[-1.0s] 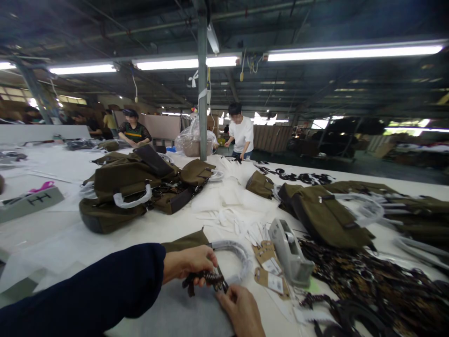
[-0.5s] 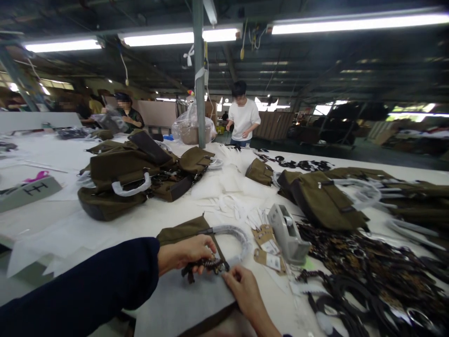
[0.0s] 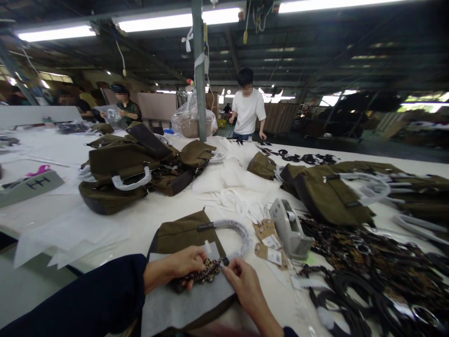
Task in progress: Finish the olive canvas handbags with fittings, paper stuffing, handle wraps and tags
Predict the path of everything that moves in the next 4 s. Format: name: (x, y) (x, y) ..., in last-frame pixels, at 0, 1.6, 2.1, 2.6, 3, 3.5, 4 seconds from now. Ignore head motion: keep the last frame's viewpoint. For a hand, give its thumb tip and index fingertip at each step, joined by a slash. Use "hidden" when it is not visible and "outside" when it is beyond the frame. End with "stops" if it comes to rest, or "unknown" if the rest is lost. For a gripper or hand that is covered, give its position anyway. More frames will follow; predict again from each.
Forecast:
dark braided bag charm: (202, 273) (207, 274) (207, 272) (190, 269) (175, 266) hidden hidden
white translucent wrapping sheet: (184, 298) (184, 298) (184, 298) (186, 253) (169, 258) (179, 248) (180, 243)
right hand: (227, 266)/(231, 274) (207, 281)/(212, 268) (209, 276)/(212, 279) (205, 274)/(207, 269) (206, 267)/(207, 269) stops

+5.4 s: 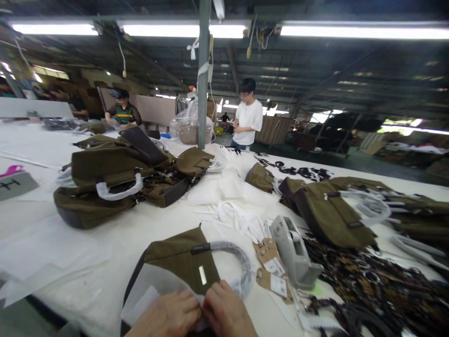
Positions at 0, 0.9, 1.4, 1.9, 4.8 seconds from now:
white translucent wrapping sheet: (161, 294) (170, 303) (170, 302) (170, 302) hidden
left hand: (196, 319)/(194, 326) (195, 301)/(199, 309) (199, 297)/(200, 307) (203, 304)/(202, 311) unknown
right hand: (206, 310)/(206, 309) (212, 315)/(221, 305) (214, 299)/(219, 306) (216, 298)/(217, 299) (321, 264)/(314, 266)

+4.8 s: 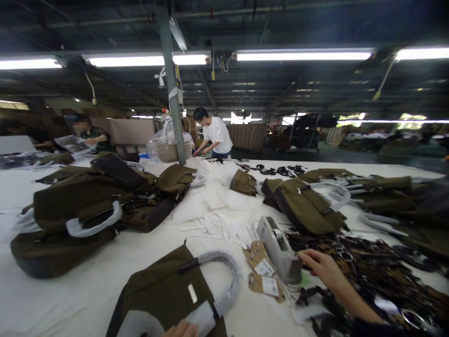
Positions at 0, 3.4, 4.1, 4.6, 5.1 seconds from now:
piece of clear tape: hidden hidden (296, 266) (292, 269) (227, 292)
right hand: (299, 254)/(296, 258) (297, 267)/(303, 274) (299, 269)/(301, 272) (294, 270)/(299, 277) (230, 293)/(237, 300)

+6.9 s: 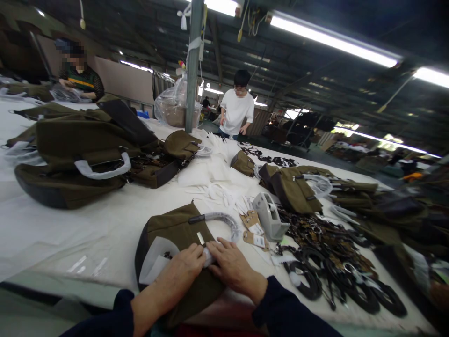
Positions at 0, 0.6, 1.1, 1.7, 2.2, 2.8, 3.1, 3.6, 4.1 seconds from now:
white translucent wrapping sheet: (172, 260) (182, 262) (179, 267) (177, 271) (176, 271) (174, 270) (175, 270) (174, 270) (171, 273)
left hand: (198, 262)/(207, 261) (176, 259)/(177, 256) (168, 258)/(172, 263) (166, 282)/(165, 291) (162, 284)/(171, 276) (165, 270)/(171, 266) (159, 275)/(170, 269) (168, 263)/(166, 267) (167, 263)/(162, 267)
right hand: (211, 270)/(206, 246) (195, 265)/(194, 254) (187, 259)/(190, 259) (189, 269)/(191, 271) (182, 276)/(190, 265) (183, 267)/(187, 262) (186, 262)/(188, 264) (187, 261)/(189, 264) (177, 272)/(183, 263)

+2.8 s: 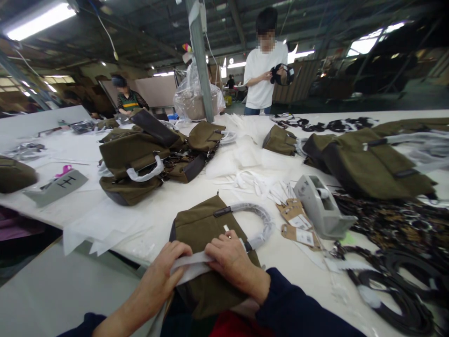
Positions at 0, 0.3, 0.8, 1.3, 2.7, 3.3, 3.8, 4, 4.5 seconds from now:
white translucent wrapping sheet: (196, 265) (197, 265) (196, 265) (192, 268) (195, 265) (195, 268) (195, 272) (196, 272) (203, 272)
left hand: (187, 265)/(191, 262) (181, 269)/(190, 265) (189, 258)/(187, 261) (187, 259)/(184, 261) (186, 262)/(183, 267) (176, 273)/(177, 267) (171, 276)/(173, 279) (180, 271)/(176, 282) (183, 278)/(185, 275)
right hand: (207, 262)/(210, 257) (208, 257)/(210, 259) (209, 257)/(212, 259) (199, 268)/(204, 259) (210, 261)/(208, 250) (213, 259)/(210, 262) (210, 277)/(213, 275) (211, 277)/(214, 277) (225, 275)/(219, 263)

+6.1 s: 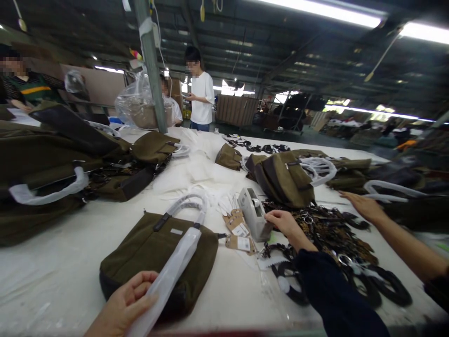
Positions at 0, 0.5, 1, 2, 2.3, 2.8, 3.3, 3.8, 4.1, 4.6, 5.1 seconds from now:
olive canvas handbag: (159, 258) (159, 258) (159, 258) (159, 258) (159, 258) (159, 258) (163, 263) (152, 273) (154, 271) (140, 272) (140, 272)
brown hang tag with white label: (239, 242) (239, 242) (239, 242) (239, 242) (239, 242) (239, 242) (239, 242) (236, 244) (234, 245) (230, 240) (209, 250)
piece of clear tape: hidden (274, 227) (249, 241) (168, 283) hidden hidden hidden hidden hidden hidden hidden
left hand: (161, 289)/(160, 282) (160, 290)/(160, 280) (156, 291)/(159, 279) (155, 282)/(163, 271) (156, 277)/(163, 268) (159, 279)/(161, 271) (128, 268)/(126, 256) (111, 296)/(110, 288) (113, 292)/(111, 285) (179, 246)/(190, 235) (169, 240)/(168, 249)
right hand: (264, 215)/(266, 221) (276, 227)/(279, 234) (248, 240)/(251, 248) (166, 283)/(181, 278) (178, 274)/(172, 270) (166, 286)/(161, 281) (226, 251)/(222, 250) (225, 240)/(221, 232) (233, 241)/(232, 241) (233, 226)/(235, 227) (206, 226)/(201, 222)

